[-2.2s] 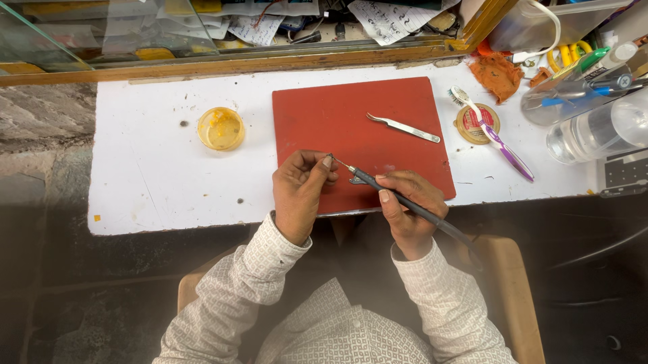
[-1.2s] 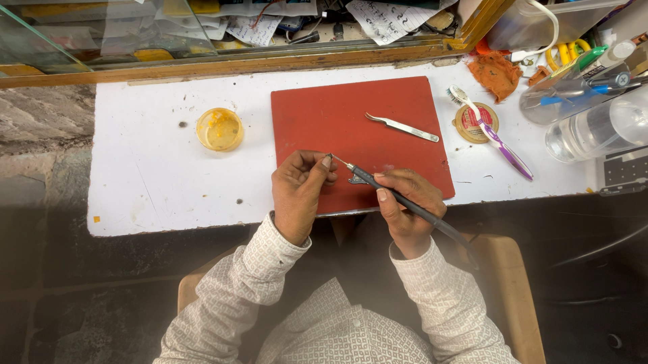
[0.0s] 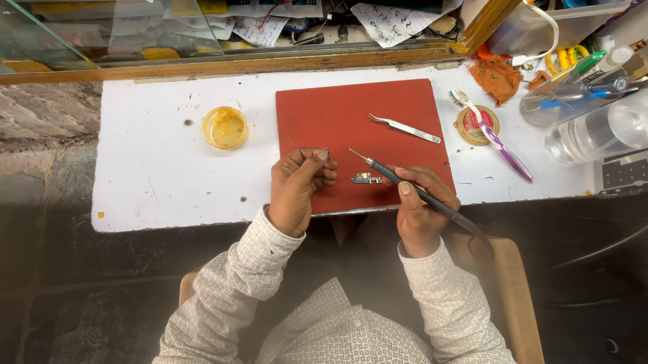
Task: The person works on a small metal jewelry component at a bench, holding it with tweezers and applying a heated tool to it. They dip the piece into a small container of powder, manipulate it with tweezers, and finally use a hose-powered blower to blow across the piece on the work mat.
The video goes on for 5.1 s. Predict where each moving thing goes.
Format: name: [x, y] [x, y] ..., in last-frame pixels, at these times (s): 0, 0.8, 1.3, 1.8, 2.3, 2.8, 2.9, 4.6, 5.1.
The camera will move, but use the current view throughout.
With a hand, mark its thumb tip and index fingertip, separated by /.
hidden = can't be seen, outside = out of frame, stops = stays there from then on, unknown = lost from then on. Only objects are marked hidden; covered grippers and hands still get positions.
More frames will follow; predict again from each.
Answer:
black-handled soldering iron: [411, 188] [494, 203] outside outside outside outside outside hidden outside
tiny metal connector: [327, 151] [330, 155] [320, 154] [308, 153] [304, 152] [312, 154] [312, 153] [302, 154] [303, 156]
left hand: [320, 154]/[326, 159] [325, 158]/[325, 160] [318, 158]/[312, 155] [306, 155]/[302, 154] [301, 155]/[298, 154] [310, 156]/[306, 155] [309, 157]/[305, 157] [299, 157]/[294, 157] [301, 158]/[295, 154]
right hand: [402, 182]/[402, 170] [491, 198]/[482, 186] outside outside outside outside outside unknown

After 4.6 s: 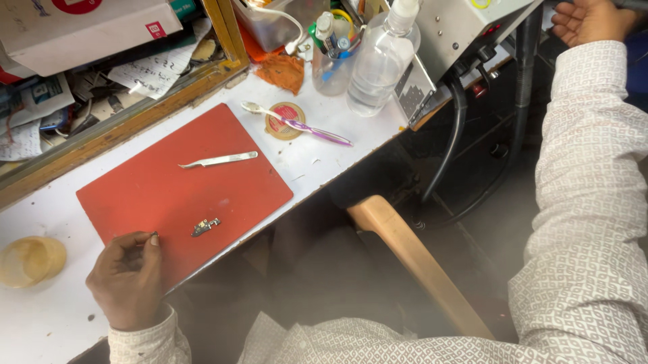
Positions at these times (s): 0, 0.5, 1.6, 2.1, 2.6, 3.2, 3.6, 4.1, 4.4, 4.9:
tiny metal connector: [155, 234] [157, 235] [169, 229] [170, 229] [169, 230] [181, 269] [185, 275] [195, 253] [210, 213] [236, 159]
left hand: [151, 239]/[148, 241] [154, 239]/[148, 238] [166, 235]/[162, 234] [168, 235]/[165, 235] [166, 235]/[163, 235] [190, 271]/[193, 264] [188, 277]/[196, 270] [151, 263]/[155, 257] [135, 247]/[137, 242] [137, 246]/[141, 242]

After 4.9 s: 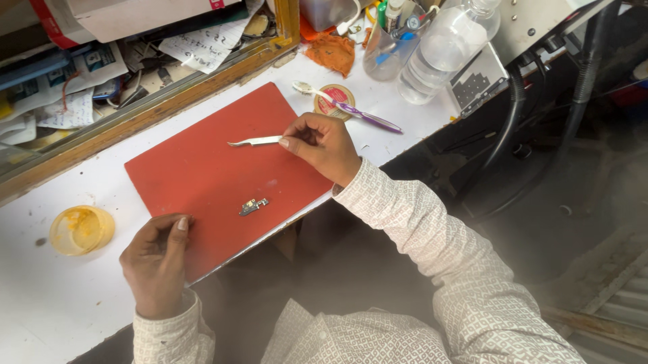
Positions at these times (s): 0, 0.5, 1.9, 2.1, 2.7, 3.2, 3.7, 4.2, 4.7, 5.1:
left hand: [181, 222]/[183, 217] [184, 222]/[186, 218] [189, 223]/[190, 221] [189, 224]/[189, 221] [187, 234]/[185, 226] [324, 339]/[335, 324] outside/[409, 352] outside/[434, 341] [167, 226]/[138, 197] [152, 219]/[135, 209]
right hand: [284, 144]/[286, 140] [286, 143]/[283, 137] [286, 151]/[285, 143] [286, 152]/[283, 143] [281, 152]/[278, 143] [275, 151]/[271, 142] stops

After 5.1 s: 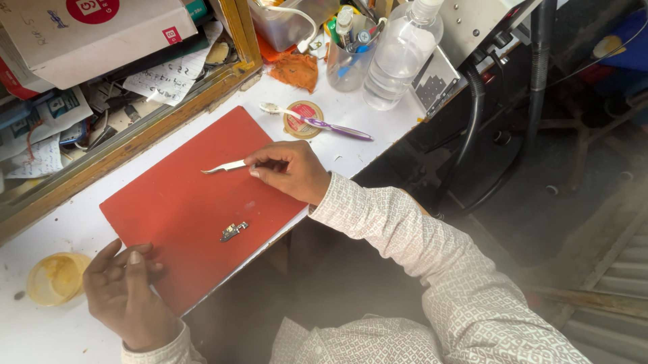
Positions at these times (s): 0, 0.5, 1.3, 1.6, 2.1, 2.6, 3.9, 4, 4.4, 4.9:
tiny metal connector: [251, 167] [256, 173] [261, 175] [260, 174] [260, 171] [263, 174] stops
left hand: [136, 255]/[118, 247] [144, 257]/[126, 247] [158, 255]/[149, 246] [158, 255]/[149, 246] [159, 255]/[150, 246] [161, 255]/[153, 247] [192, 246]/[179, 241] [200, 247]/[186, 242] [205, 246]/[192, 243] [205, 246]/[193, 243]
right hand: [256, 174]/[249, 163] [260, 178]/[258, 171] [265, 180]/[265, 172] [265, 178]/[264, 171] [264, 176]/[262, 170] [268, 177]/[264, 171] stops

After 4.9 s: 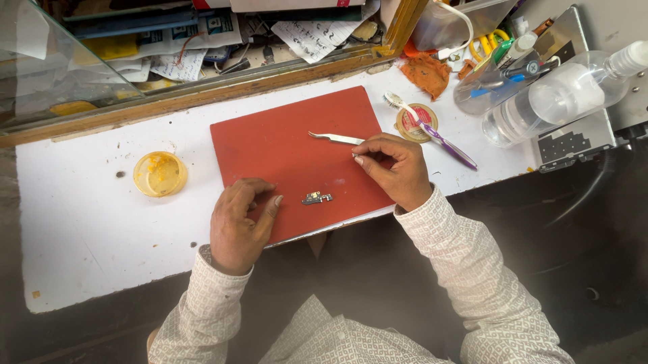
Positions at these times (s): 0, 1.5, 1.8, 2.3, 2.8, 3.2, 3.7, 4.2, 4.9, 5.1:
tiny metal connector: [354, 156] [351, 159] [348, 164] [354, 154] [354, 156] [354, 157] [351, 159] stops
small circuit board: [317, 198] [317, 198] [317, 198] [321, 197] [301, 175] [299, 171] [303, 173] [321, 192] [323, 192] [322, 199]
left hand: [278, 199]/[269, 191] [280, 199]/[271, 190] [295, 204]/[288, 190] [317, 201]/[310, 195] [305, 187]/[301, 172] [300, 184]/[297, 167] [301, 185]/[299, 170] [307, 193]/[318, 180] [312, 187]/[313, 180] [314, 185]/[319, 184]

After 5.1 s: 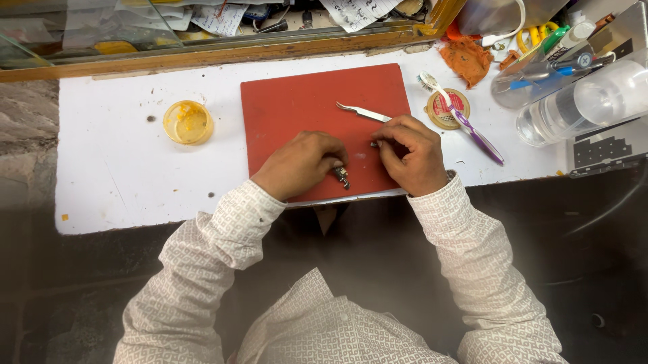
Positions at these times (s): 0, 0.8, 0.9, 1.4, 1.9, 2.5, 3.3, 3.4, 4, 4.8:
small circuit board: [341, 176] [335, 163] [335, 163] [341, 165] stops
curved silver tweezers: [371, 114] [371, 114] [371, 114] [371, 114] [371, 114] [375, 117] [371, 154] [370, 155] [367, 159] [371, 153]
left hand: [336, 161]/[340, 161] [334, 184]/[325, 179] [336, 186]/[327, 180] [339, 179]/[332, 179] [280, 163]/[268, 152] [337, 185]/[329, 172] [348, 176]/[334, 164] [348, 176]/[335, 165] [342, 181]/[345, 169] [343, 182]/[345, 168]
right hand: [384, 141]/[377, 136] [379, 144]/[374, 138] [380, 143]/[374, 137] [383, 138]/[380, 132] [381, 130]/[381, 109] [390, 128]/[383, 106] [384, 159]/[374, 142] [386, 161]/[376, 142] [385, 166]/[376, 148] [388, 161]/[384, 145]

